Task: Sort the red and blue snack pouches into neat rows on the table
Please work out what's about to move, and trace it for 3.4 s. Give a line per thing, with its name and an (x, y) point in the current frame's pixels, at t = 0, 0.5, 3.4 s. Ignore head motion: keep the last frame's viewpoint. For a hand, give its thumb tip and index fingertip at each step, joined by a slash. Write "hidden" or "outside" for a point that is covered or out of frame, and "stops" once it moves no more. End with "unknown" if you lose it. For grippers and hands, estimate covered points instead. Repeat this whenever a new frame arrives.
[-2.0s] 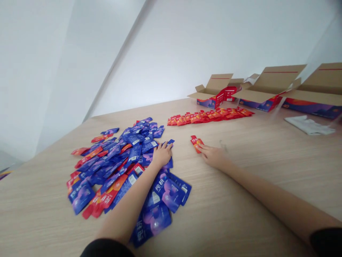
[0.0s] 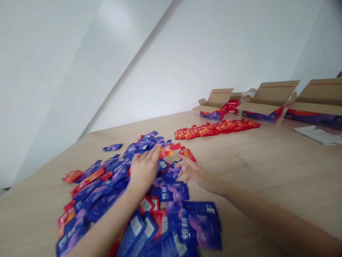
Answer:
red snack pouch: (168, 150) (227, 180) (194, 148)
left hand: (153, 157)/(158, 145) (229, 184)/(221, 185) unknown
right hand: (181, 166)/(176, 159) (220, 170)/(218, 175) (194, 173)/(183, 164)

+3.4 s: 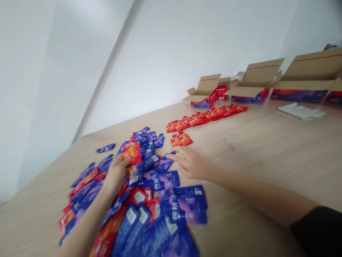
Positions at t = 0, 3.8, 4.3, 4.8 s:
red snack pouch: hidden (120, 145) (102, 159) (101, 159)
right hand: (181, 164)/(169, 158) (128, 147)/(132, 142) (113, 155)/(116, 150) (100, 145)/(97, 144)

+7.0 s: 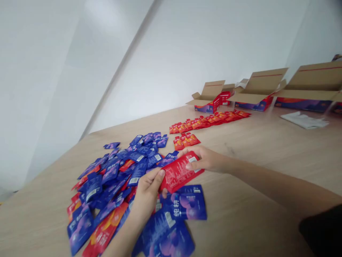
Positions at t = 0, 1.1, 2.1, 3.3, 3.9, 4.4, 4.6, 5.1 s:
red snack pouch: (181, 171) (198, 137) stops
red snack pouch: (75, 207) hidden (52, 193) (207, 137) (204, 134) (206, 135) stops
red snack pouch: hidden hidden hidden hidden (152, 186) (151, 188) (153, 190) (158, 197)
right hand: (184, 171)/(181, 163) (202, 142)/(196, 138) (205, 145)/(198, 145) (219, 141)/(208, 137) (210, 138)/(203, 136) (211, 144)/(204, 143) (196, 174)/(188, 171) (181, 208)/(172, 181)

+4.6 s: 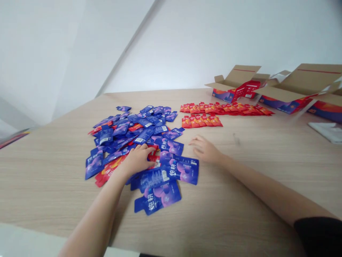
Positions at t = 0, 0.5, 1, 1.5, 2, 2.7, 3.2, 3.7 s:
red snack pouch: (153, 152) (156, 158) (155, 157) (179, 152) (205, 152) (220, 118) (221, 120) (225, 123)
left hand: (154, 163)/(155, 152) (157, 168)/(156, 158) (159, 152)/(154, 153) (177, 149)/(173, 153) (185, 157)/(189, 155) (170, 159)/(176, 153) (162, 152)/(167, 148) (119, 166)/(109, 157)
right hand: (195, 150)/(189, 145) (174, 171)/(172, 150) (181, 166)/(180, 148) (190, 155)/(185, 138) (220, 153)/(206, 149) (230, 124)/(220, 118) (227, 127)/(219, 122) (230, 127)/(225, 121)

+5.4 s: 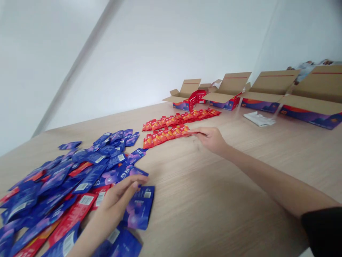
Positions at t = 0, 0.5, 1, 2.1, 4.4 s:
red snack pouch: (194, 133) (191, 126) (192, 129) stops
red snack pouch: (76, 213) (76, 213) hidden (82, 201) (199, 127)
left hand: (141, 183)/(148, 179) (128, 187)/(134, 181) unknown
right hand: (194, 136)/(187, 135) (198, 128)/(191, 127) (199, 132)/(191, 128) (203, 138)/(199, 139) (205, 132)/(197, 128)

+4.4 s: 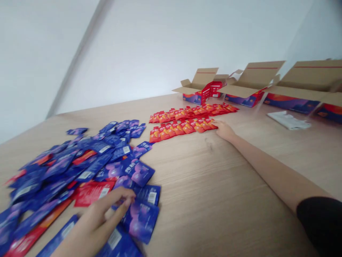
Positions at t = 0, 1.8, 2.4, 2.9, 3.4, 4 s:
red snack pouch: (95, 192) (161, 202) (240, 125) (223, 118) (221, 122) (223, 123)
left hand: (130, 202)/(134, 199) (151, 210)/(158, 201) unknown
right hand: (219, 130)/(209, 123) (179, 224)/(165, 183) (239, 129)/(227, 125) (229, 121)/(221, 117) (225, 126)/(221, 122) (233, 130)/(229, 127)

